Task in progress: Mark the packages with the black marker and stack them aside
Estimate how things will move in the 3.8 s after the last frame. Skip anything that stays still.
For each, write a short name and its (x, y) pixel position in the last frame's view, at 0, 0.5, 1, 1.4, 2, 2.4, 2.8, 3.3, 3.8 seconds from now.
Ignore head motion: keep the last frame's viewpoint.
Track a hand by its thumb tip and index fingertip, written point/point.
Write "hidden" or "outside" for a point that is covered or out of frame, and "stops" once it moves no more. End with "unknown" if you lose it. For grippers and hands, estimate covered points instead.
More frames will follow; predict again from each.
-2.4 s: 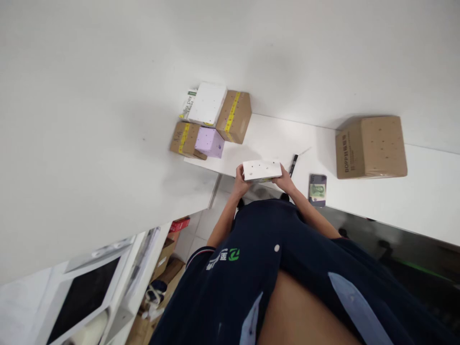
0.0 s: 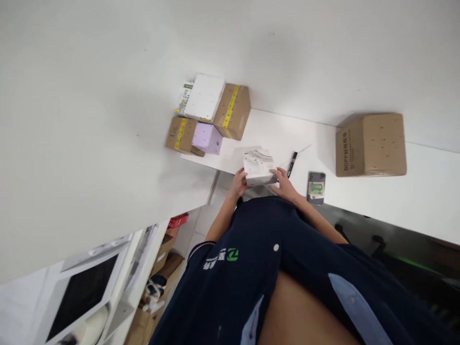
black marker: (292, 164) (292, 165) (296, 163) (288, 165) (281, 164) (275, 161) (275, 161) (300, 158) (290, 165)
left hand: (247, 172)/(245, 168) (251, 180)/(248, 172) (253, 181)/(246, 170) (264, 180)/(263, 169) (263, 165)/(262, 155) (263, 166)/(261, 157) (263, 166)/(261, 157) (262, 168)/(261, 161) (262, 184)/(262, 174)
right hand: (271, 186)/(269, 172) (286, 170)/(291, 166) (291, 164)/(294, 168) (278, 157)/(278, 156) (269, 156)/(271, 157) (266, 157)/(267, 158) (266, 158)/(267, 159) (286, 154)/(285, 159) (294, 166)/(300, 167)

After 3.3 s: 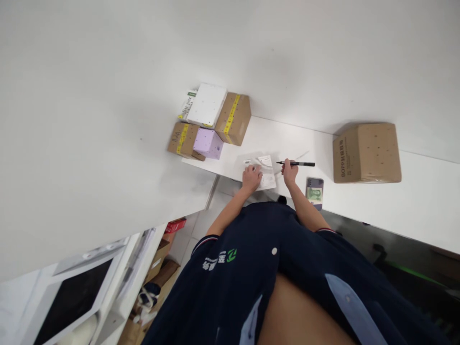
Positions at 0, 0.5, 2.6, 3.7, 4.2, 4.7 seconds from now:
small white carton with green print: (262, 172) (260, 172) (255, 164) (255, 164) (255, 164) (260, 173)
black marker: (297, 163) (289, 168) stops
smartphone: (314, 193) (314, 193) (264, 184) (265, 183) (283, 181) (327, 186)
left hand: (261, 173)/(260, 166) (261, 188)/(261, 179) (252, 179)/(256, 185) unknown
right hand: (284, 160)/(284, 164) (293, 172)/(298, 172) (271, 174)/(258, 179) (271, 171)/(257, 179) (289, 174)/(273, 177) (319, 186)/(323, 184)

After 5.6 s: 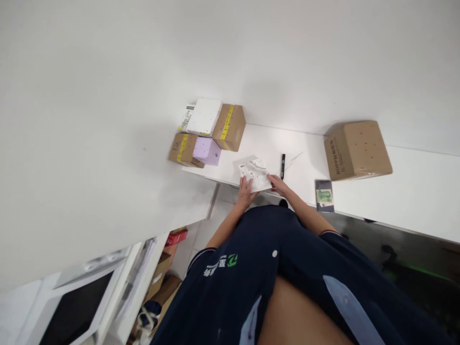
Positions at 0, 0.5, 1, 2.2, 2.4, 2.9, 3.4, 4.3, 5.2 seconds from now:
small white carton with green print: (254, 176) (251, 164) (247, 126) stops
black marker: (282, 167) (282, 167) (282, 167) (370, 159) (310, 159) (283, 173) (276, 160) (264, 176) (295, 163)
large brown cardboard box: (357, 150) (357, 150) (357, 150) (323, 150) (275, 153) (255, 165) (251, 171) (266, 170) (265, 170)
left hand: (259, 191)/(253, 180) (254, 183)/(249, 174) (250, 195)/(249, 190) (268, 179)/(268, 174) (270, 170)/(267, 165) (232, 177)/(228, 176) (246, 193)/(240, 184) (241, 180)/(244, 183) (237, 179)/(245, 184)
right hand: (267, 174)/(267, 178) (256, 168)/(261, 170) (264, 154)/(270, 149) (326, 161)/(331, 164) (285, 163)/(290, 161) (273, 170)/(273, 170) (268, 159)/(268, 152) (257, 185)/(253, 181) (295, 161)/(293, 167)

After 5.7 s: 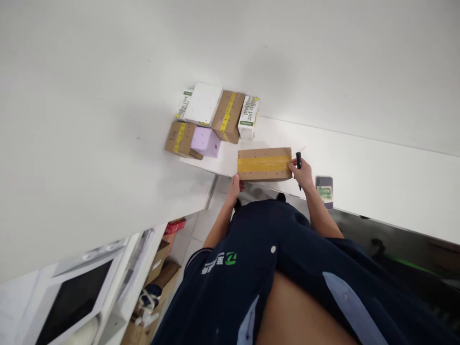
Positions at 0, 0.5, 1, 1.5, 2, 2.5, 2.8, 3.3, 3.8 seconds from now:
black marker: (299, 170) (298, 170) (291, 173) (319, 161) (287, 147) (284, 151) (285, 151) (285, 151) (300, 150)
right hand: (290, 164)/(291, 162) (288, 163)/(290, 162) (281, 165)/(282, 166) (318, 143)/(306, 148) (281, 141)/(279, 139) (273, 145)/(272, 147) (273, 146)/(273, 149) (273, 146)/(273, 149) (292, 141)/(288, 144)

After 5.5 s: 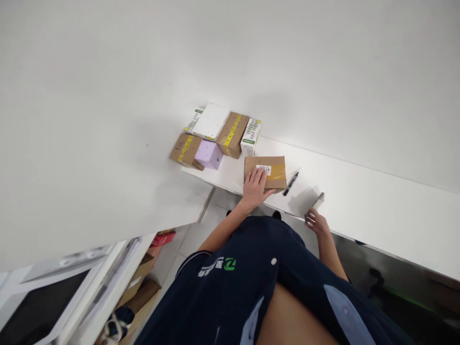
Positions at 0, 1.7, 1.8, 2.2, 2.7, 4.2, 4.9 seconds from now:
smartphone: hidden (266, 169) (264, 172) (267, 175) (268, 176) (270, 180) hidden
left hand: (274, 190)/(267, 172) (251, 170)/(252, 164) unknown

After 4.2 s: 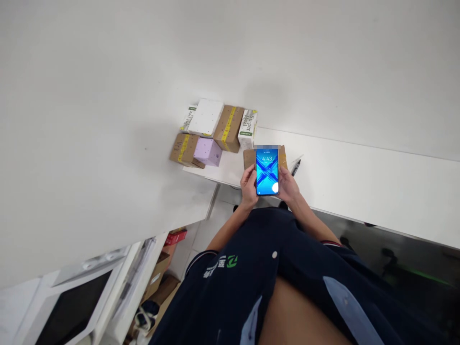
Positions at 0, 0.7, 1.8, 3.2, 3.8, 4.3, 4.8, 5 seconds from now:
smartphone: (267, 172) hidden (317, 198) stops
large brown cardboard box: (264, 161) (264, 161) (267, 166) (320, 140) (322, 137) stops
small lilac box: (207, 151) (207, 151) (207, 151) (207, 151) (206, 149) (206, 152) (247, 173) (257, 178)
left hand: (255, 168)/(255, 165) (255, 170)/(255, 167) (256, 176)/(246, 164) (261, 151)/(259, 146) (216, 152)/(200, 146) (212, 157)/(198, 147) (239, 174)/(233, 171) (247, 177)/(243, 176)

